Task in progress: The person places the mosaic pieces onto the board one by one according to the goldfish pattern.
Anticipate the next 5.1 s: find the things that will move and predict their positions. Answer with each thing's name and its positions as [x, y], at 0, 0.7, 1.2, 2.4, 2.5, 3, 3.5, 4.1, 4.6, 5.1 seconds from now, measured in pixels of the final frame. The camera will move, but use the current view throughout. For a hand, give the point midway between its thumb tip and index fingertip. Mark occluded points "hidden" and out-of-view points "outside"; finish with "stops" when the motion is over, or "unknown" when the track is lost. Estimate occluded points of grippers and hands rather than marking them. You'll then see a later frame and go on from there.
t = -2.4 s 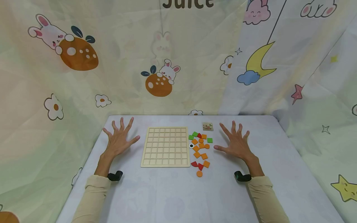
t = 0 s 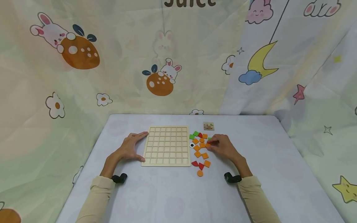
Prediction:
orange round mosaic piece: [208, 146] [194, 146] [184, 147] [164, 148] [162, 148] [153, 148] [150, 149] stops
right hand: [208, 147] [195, 147] [184, 148] [164, 148] [162, 148] [153, 148] [149, 149] [149, 149] [149, 149] [157, 144]

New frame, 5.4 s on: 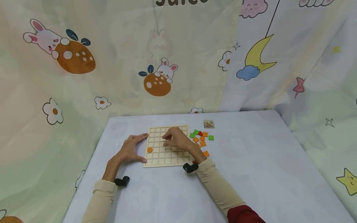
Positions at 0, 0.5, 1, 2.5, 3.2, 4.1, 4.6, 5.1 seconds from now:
orange round mosaic piece: [202, 139] [202, 139] [202, 139] [202, 139] [202, 139] [201, 138] [198, 137] [195, 137]
right hand: [164, 142] [177, 138] [190, 137] [203, 139] [204, 140] [202, 138] [199, 138] [195, 137]

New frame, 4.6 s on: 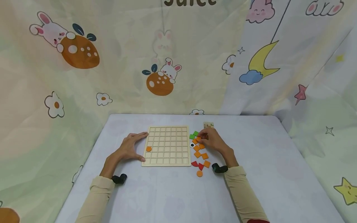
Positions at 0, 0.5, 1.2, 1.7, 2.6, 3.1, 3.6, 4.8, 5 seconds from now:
orange round mosaic piece: [199, 139] [195, 138] [186, 138] [179, 139] [165, 139] [156, 139] [152, 138] stops
right hand: [199, 140] [195, 139] [187, 139] [179, 139] [164, 140] [156, 139] [152, 138] stops

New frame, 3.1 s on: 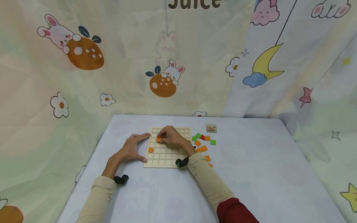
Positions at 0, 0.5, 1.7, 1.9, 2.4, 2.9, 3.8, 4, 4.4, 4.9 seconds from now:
right hand: [159, 140] [154, 139] [153, 139] [155, 140] [166, 142] [180, 144] [199, 151] [200, 156] [201, 165] [202, 177]

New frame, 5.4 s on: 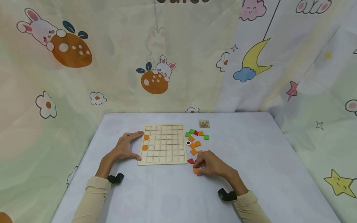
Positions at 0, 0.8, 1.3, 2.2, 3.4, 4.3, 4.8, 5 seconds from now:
orange round mosaic piece: [196, 170] [193, 169] [189, 164] [176, 156] [157, 152] [151, 153] stops
right hand: [196, 173] [193, 170] [188, 166] [176, 157] [156, 153] [150, 154] stops

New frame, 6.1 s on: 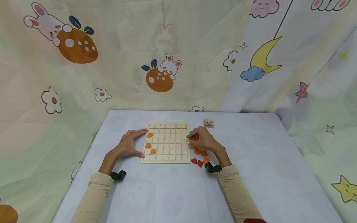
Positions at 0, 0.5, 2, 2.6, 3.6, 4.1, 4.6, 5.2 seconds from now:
red fan-shaped mosaic piece: [200, 164] [200, 164] [200, 164] [198, 161] [176, 153] [166, 151] [160, 150] [160, 150]
right hand: [189, 142] [202, 143] [200, 167] [199, 164] [177, 155] [167, 154] [161, 153] [160, 153]

